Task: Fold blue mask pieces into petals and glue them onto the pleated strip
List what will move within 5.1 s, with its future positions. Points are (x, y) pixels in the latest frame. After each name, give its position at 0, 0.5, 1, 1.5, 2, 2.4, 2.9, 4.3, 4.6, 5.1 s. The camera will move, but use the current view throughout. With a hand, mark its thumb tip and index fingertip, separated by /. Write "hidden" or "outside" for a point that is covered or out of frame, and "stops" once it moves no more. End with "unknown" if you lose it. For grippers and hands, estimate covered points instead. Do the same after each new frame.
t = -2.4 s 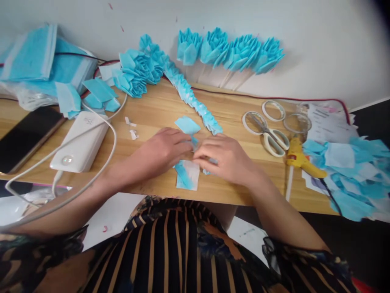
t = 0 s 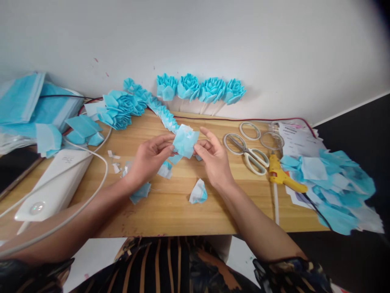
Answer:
blue and white square mask piece: (185, 142) (179, 136) (188, 144) (191, 147) (190, 146) (198, 144) (186, 151) stops
left hand: (178, 146)/(181, 140) (172, 140)/(174, 155) (181, 154)/(177, 165) (178, 154)/(179, 164) (179, 155)/(176, 167) (184, 156)/(186, 163) (184, 153)/(178, 162) (178, 148)/(176, 148) (176, 148)/(176, 147) (176, 149)/(175, 150)
right hand: (194, 145)/(197, 128) (190, 149)/(191, 132) (193, 151)/(197, 144) (192, 155)/(204, 141) (195, 146)/(200, 151) (204, 139)/(206, 145) (192, 149)/(198, 153) (193, 147)/(195, 137) (194, 145)/(195, 137) (205, 139)/(202, 130)

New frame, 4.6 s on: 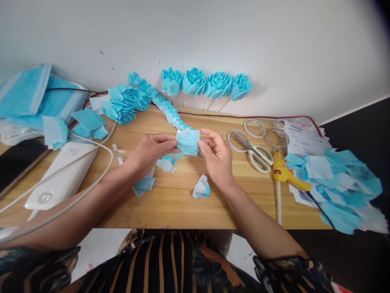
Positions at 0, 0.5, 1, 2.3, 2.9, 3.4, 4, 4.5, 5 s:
blue and white square mask piece: (188, 142) (189, 145) (187, 145) (185, 149) (187, 150) (201, 145) (186, 171) stops
thin wooden toothpick: hidden hidden hidden hidden hidden (173, 142) (181, 139) (183, 136) hidden
left hand: (181, 143)/(180, 142) (180, 143)/(180, 145) (181, 141)/(180, 143) (181, 142)/(178, 151) (182, 143)/(177, 152) (175, 144)/(179, 143) (170, 144)/(178, 138) (170, 141)/(182, 137) (166, 138)/(181, 134)
right hand: (199, 140)/(200, 132) (210, 134)/(207, 125) (211, 133)/(207, 136) (208, 134)/(204, 127) (195, 143)/(196, 129) (210, 136)/(209, 121) (191, 150)/(184, 145) (194, 148)/(188, 141) (179, 159)/(174, 148)

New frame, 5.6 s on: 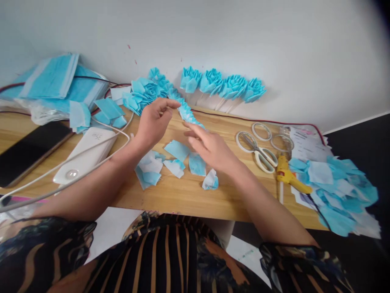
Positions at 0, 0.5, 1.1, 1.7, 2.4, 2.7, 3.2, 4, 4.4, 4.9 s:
blue and white square mask piece: (197, 164) (197, 164) (197, 164) (197, 164) (197, 164) (197, 164) (202, 160) (211, 151) (206, 135) (204, 136)
thin wooden toothpick: hidden (199, 143) (197, 131) (197, 131) (197, 131) (199, 133) (204, 137) hidden hidden hidden
left hand: (169, 112)/(179, 107) (191, 143)/(198, 145) (187, 133)/(191, 133) (188, 132)/(192, 134) (188, 132)/(193, 134) (190, 134)/(196, 135) (196, 141)/(203, 142) (202, 155)/(202, 150) (208, 138)/(204, 140) (205, 138)/(200, 141)
right hand: (191, 138)/(183, 124) (220, 142)/(211, 134) (214, 143)/(205, 134) (220, 141)/(220, 123) (190, 194)/(173, 188) (208, 154)/(202, 152) (211, 154)/(208, 154) (218, 142)/(212, 132) (227, 124)/(217, 122) (207, 141)/(210, 141)

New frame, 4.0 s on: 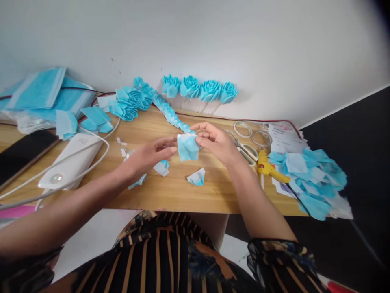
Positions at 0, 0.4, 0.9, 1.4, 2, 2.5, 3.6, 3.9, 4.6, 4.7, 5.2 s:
blue and white square mask piece: (188, 147) (183, 133) (182, 134) (184, 136) (183, 137) (182, 136) (183, 135) (182, 134) (187, 132) (188, 133) (185, 135)
left hand: (180, 151)/(183, 148) (186, 136)/(184, 138) (184, 136)/(180, 140) (184, 138)/(179, 143) (182, 137)/(178, 143) (180, 137)/(175, 145) (181, 137)/(179, 139) (180, 135)/(179, 135) (178, 133)/(177, 136) (180, 135)/(177, 142) (183, 140)/(183, 140)
right hand: (194, 139)/(189, 130) (201, 122)/(195, 122) (185, 139)/(189, 140) (191, 133)/(190, 125) (195, 130)/(189, 123) (197, 127)/(189, 135) (188, 136)/(192, 139) (187, 138)/(191, 140) (193, 134)/(196, 119) (193, 135)/(196, 117) (185, 142)/(192, 116)

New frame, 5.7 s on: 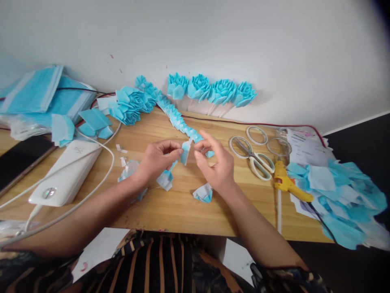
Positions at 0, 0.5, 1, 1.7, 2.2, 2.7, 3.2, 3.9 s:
blue and white square mask piece: (186, 151) (195, 148) (193, 147) (193, 150) (187, 153) (186, 146) (183, 145) (189, 153)
left hand: (186, 152)/(181, 155) (186, 154)/(188, 157) (188, 153)/(187, 149) (182, 148)/(183, 148) (186, 152)/(185, 155) (183, 145)/(181, 148) (183, 143)/(178, 147) (188, 145)/(184, 158)
right hand: (197, 153)/(197, 131) (196, 155)/(191, 156) (202, 147)/(203, 147) (205, 147)/(207, 145) (201, 148)/(197, 135) (191, 151)/(194, 156) (198, 145)/(193, 141) (196, 147)/(197, 152)

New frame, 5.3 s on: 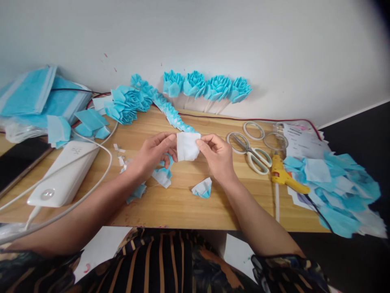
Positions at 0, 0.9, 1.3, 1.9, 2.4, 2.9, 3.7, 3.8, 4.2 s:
blue and white square mask piece: (188, 146) (182, 135) (183, 134) (182, 136) (184, 140) (189, 146) (180, 147) (179, 147) (180, 144)
left hand: (182, 137)/(179, 146) (179, 143)/(174, 150) (178, 142)/(174, 151) (181, 145)/(175, 155) (183, 148)/(178, 158) (186, 155)/(181, 164) (175, 139)/(179, 140) (174, 138)/(178, 137) (173, 136)/(175, 140)
right hand: (197, 140)/(197, 145) (194, 144)/(193, 128) (196, 143)/(194, 126) (202, 135)/(192, 135) (203, 133)/(195, 132) (197, 140)/(194, 130) (194, 153)/(189, 155) (193, 154)/(188, 156) (193, 151)/(191, 152)

